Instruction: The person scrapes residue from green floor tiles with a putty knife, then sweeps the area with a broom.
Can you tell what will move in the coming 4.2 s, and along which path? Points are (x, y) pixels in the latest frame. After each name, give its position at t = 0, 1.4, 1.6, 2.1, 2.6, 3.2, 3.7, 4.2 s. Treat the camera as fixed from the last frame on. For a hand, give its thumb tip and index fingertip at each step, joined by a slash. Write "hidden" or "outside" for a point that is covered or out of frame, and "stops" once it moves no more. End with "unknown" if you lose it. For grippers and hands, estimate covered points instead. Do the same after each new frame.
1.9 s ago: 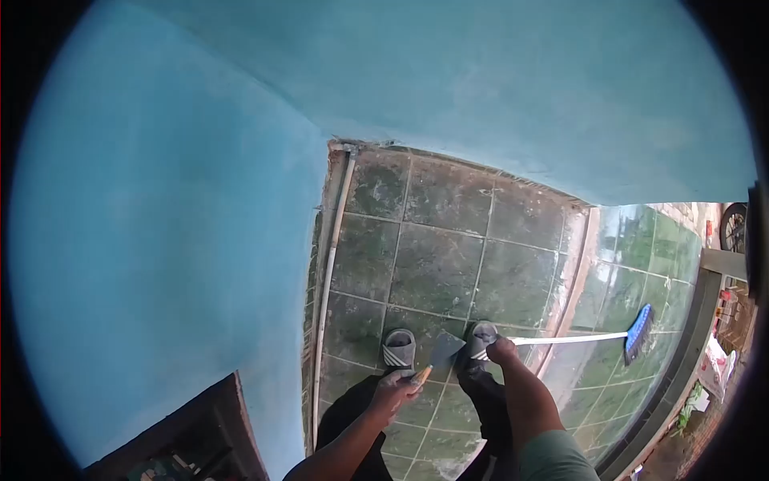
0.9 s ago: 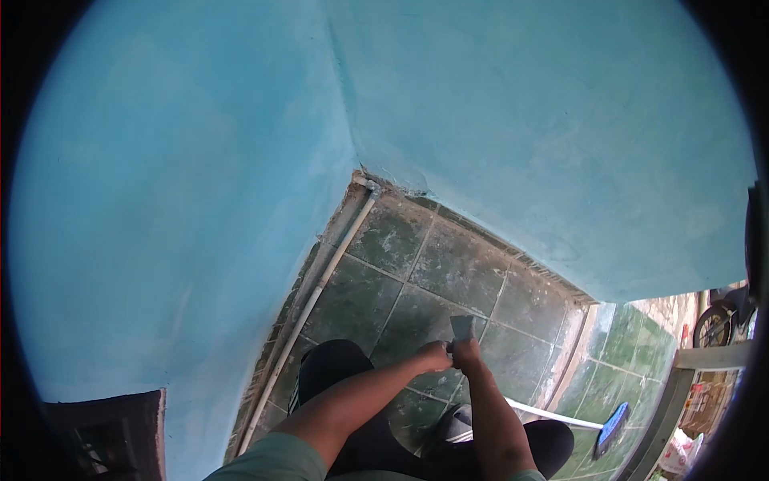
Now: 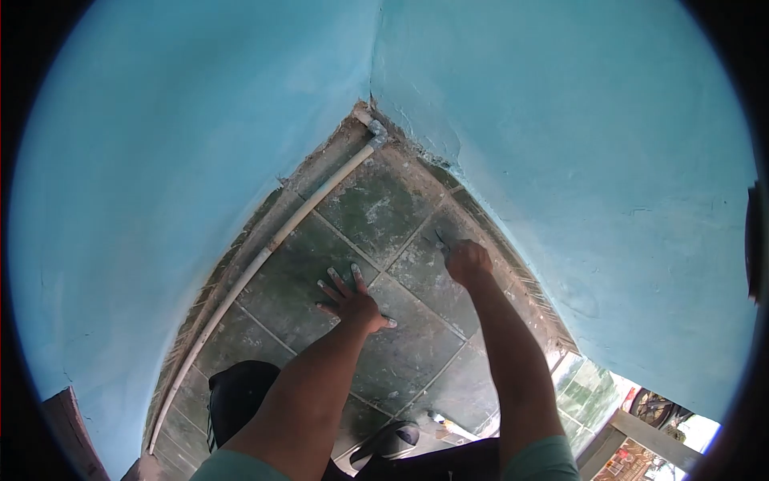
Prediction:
putty knife with orange handle: (446, 247) (467, 231) (457, 236) (445, 261) (436, 266) (427, 263) (431, 270) (473, 282)
right hand: (450, 251)/(456, 250) (472, 248)/(475, 246) (461, 251)/(462, 247) (450, 275)/(444, 263) (442, 280)/(438, 270) (435, 278)/(428, 266) (435, 284)/(429, 270) (474, 300)/(474, 277)

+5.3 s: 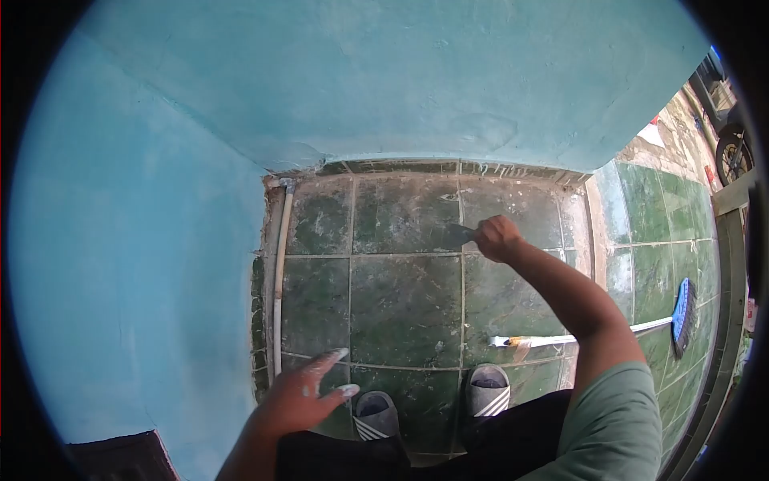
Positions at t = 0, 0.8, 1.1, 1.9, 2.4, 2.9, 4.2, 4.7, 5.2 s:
putty knife with orange handle: (464, 234) (470, 235) (469, 239) (457, 237) (470, 236) (461, 235) (480, 219) (473, 251) (473, 254)
left hand: (354, 391)/(338, 354) (356, 394)/(347, 359) (368, 400)/(364, 363) (374, 403)/(370, 365) (371, 401)/(366, 366) (378, 403)/(374, 367) (380, 374)/(375, 344) (376, 384)/(370, 352) (368, 392)/(361, 361)
right hand: (481, 238)/(482, 241) (481, 237)/(482, 237) (483, 240)/(484, 240) (470, 238)/(473, 239) (481, 237)/(483, 238) (476, 238)/(480, 240) (495, 221)/(496, 219) (490, 250)/(489, 249) (487, 253)/(490, 251)

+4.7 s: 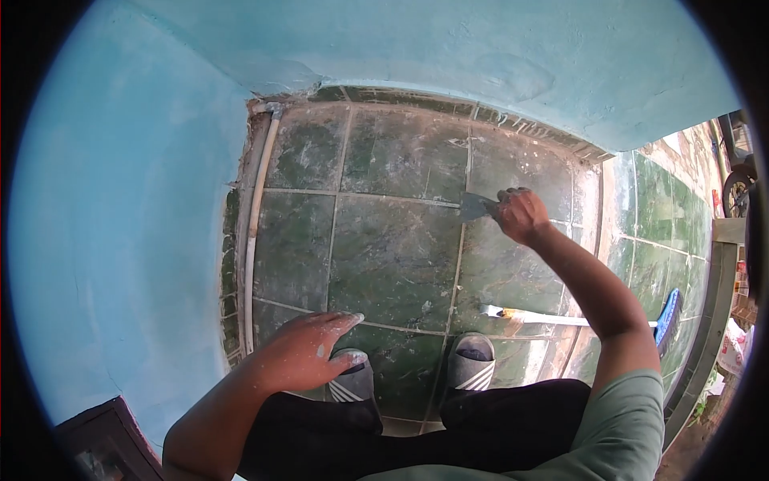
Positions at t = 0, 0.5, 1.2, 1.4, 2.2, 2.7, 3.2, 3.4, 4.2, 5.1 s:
putty knife with orange handle: (481, 207) (480, 210) (512, 276) (482, 294) (489, 289) (478, 284) (451, 284) (462, 304) (438, 312) (479, 313)
left hand: (359, 359)/(353, 316) (348, 365)/(342, 324) (331, 377)/(332, 336) (345, 389)/(351, 345) (331, 386)/(336, 343) (325, 388)/(329, 343) (333, 377)/(338, 334) (320, 376)/(323, 336) (329, 383)/(331, 342) (322, 385)/(328, 345)
right hand: (500, 209)/(499, 208) (496, 212)/(499, 211) (518, 282)/(509, 273) (497, 303)/(476, 292) (506, 302)/(484, 287) (494, 297)/(474, 281) (472, 299)/(453, 285) (473, 317)/(456, 303) (453, 325)/(440, 310) (494, 323)/(475, 311)

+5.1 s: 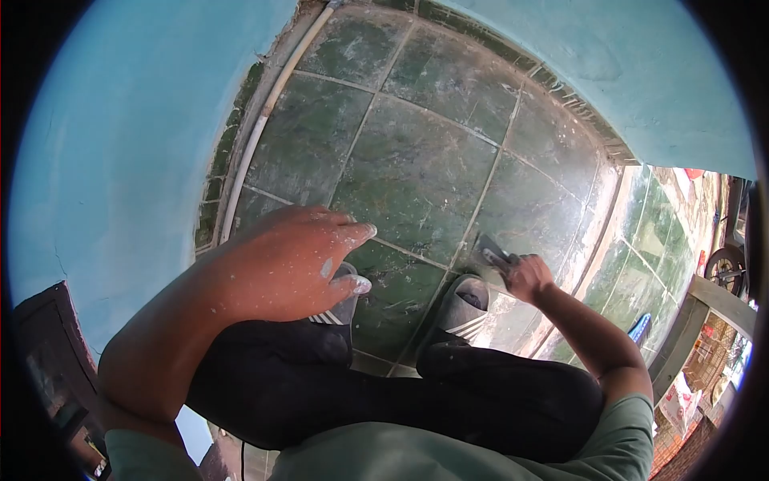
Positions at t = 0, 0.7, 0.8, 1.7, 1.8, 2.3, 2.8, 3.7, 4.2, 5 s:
putty knife with orange handle: (494, 254) (487, 249) (480, 246) (474, 222) (476, 221) (447, 194) (431, 159) (412, 181) (418, 181) (440, 147)
left hand: (345, 279)/(363, 227) (351, 283)/(365, 229) (353, 281)/(365, 227) (365, 311)/(369, 267) (374, 343)/(377, 303) (330, 341)/(325, 302) (304, 313)/(298, 282) (370, 277)/(375, 264) (369, 232)/(372, 225) (374, 237)/(379, 230)
right hand: (507, 269)/(490, 251) (498, 268)/(492, 257) (492, 264)/(486, 254) (486, 237)/(474, 217) (483, 234)/(472, 215) (476, 216)/(462, 205) (453, 177)/(454, 184) (411, 208)/(419, 198) (418, 198)/(424, 195) (441, 170)/(445, 173)

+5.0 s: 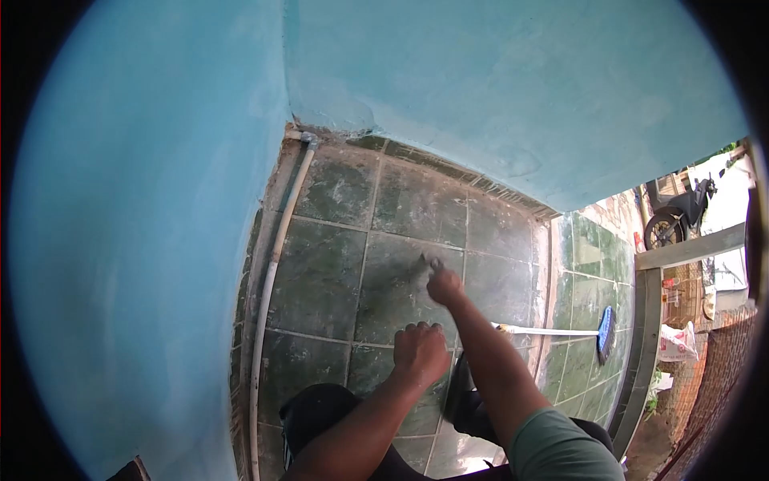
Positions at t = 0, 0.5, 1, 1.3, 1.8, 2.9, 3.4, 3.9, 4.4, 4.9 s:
putty knife with orange handle: (427, 265) (443, 255) (429, 256) (417, 297) (401, 287) (388, 266) (387, 270) (390, 260) (385, 273) (376, 244)
left hand: (435, 343)/(433, 338) (446, 340)/(444, 334) (445, 330)/(441, 315) (460, 320)/(455, 302) (454, 315)/(445, 299) (432, 315)/(423, 298) (428, 316)/(420, 301) (425, 317)/(415, 299) (435, 320)/(429, 299) (463, 334)/(458, 311)
right hand: (433, 281)/(434, 282) (451, 273)/(451, 272) (436, 272)/(437, 271) (429, 305)/(429, 301) (407, 300)/(407, 298) (389, 282)/(391, 284) (392, 283)/(393, 283) (391, 279)/(394, 279) (387, 299)/(389, 297) (370, 270)/(374, 272)

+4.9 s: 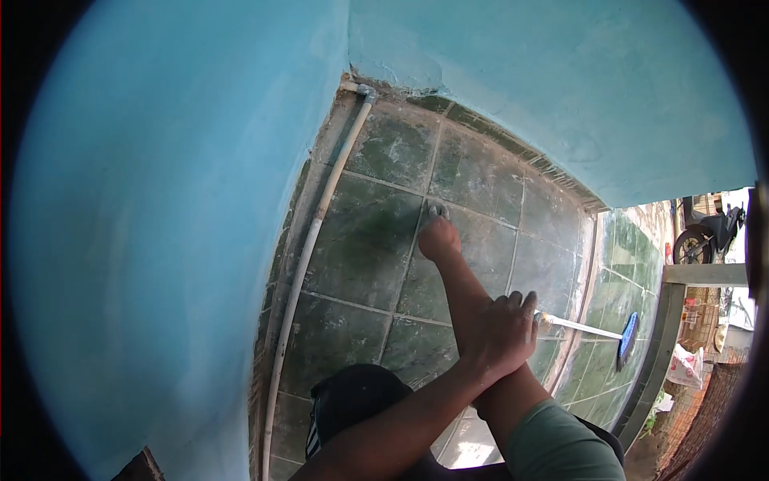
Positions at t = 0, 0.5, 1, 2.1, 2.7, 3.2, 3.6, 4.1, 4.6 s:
putty knife with orange handle: (433, 210) (443, 210) (446, 224) (416, 327) (440, 308) (541, 248) (530, 296) (528, 282) (524, 271)
blue broom with white handle: (589, 328) (589, 328) (589, 328) (589, 328) (589, 328) (589, 328) (589, 328) (593, 335) (630, 363)
left hand: (529, 320)/(526, 294) (535, 312)/(532, 286) (531, 311)/(528, 283) (540, 329)/(542, 307) (541, 338)/(549, 313) (541, 323)/(542, 297) (546, 296)/(523, 284) (535, 294)/(529, 297) (533, 284)/(526, 285)
right hand: (423, 238)/(426, 240) (440, 236)/(441, 239) (445, 245)/(449, 246) (418, 341)/(417, 321) (442, 325)/(441, 304) (532, 255)/(536, 247) (544, 303)/(533, 294) (553, 321)/(559, 328) (619, 382)/(620, 388)

